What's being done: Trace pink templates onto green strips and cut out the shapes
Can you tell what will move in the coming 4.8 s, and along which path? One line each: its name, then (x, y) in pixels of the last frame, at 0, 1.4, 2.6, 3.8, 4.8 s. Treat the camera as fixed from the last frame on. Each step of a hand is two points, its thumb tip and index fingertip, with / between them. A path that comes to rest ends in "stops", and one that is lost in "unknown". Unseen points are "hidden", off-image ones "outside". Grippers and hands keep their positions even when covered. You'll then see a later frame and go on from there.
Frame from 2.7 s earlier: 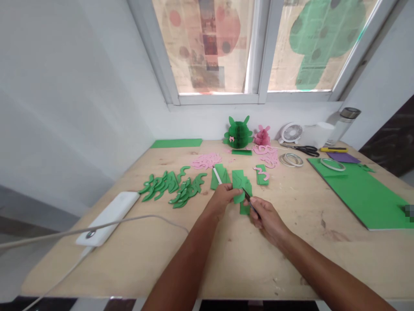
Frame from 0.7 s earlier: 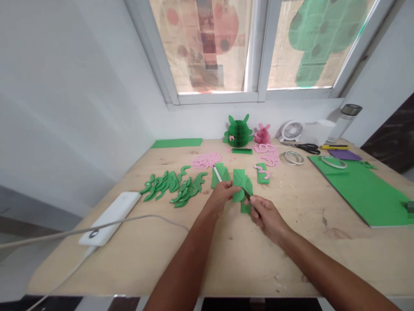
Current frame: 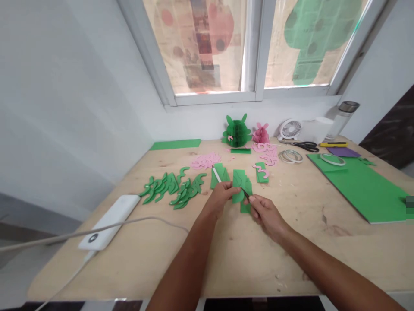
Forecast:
left hand: (243, 191)/(243, 191) (241, 190)/(239, 194) (240, 191)/(232, 195) (238, 191)/(231, 194) (246, 187)/(246, 192)
right hand: (249, 196)/(247, 205) (249, 197)/(246, 206) (249, 197)/(246, 206) (249, 198)/(245, 206) (255, 191)/(258, 206)

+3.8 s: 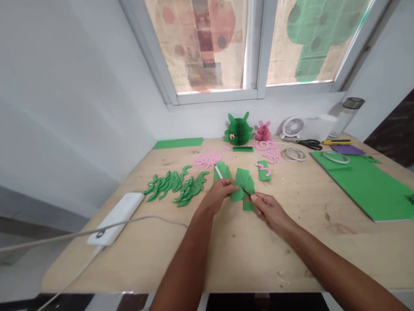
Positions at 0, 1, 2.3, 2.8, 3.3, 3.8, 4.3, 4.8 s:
small black scissors: (250, 196) (256, 191) stops
left hand: (241, 188)/(234, 192) (248, 185)/(248, 190) (249, 186)/(249, 191) (248, 186)/(249, 190) (248, 185)/(248, 188) (248, 185)/(248, 189) (249, 186)/(249, 189) (246, 186)/(244, 189)
right hand: (251, 195)/(247, 203) (257, 189)/(261, 204) stops

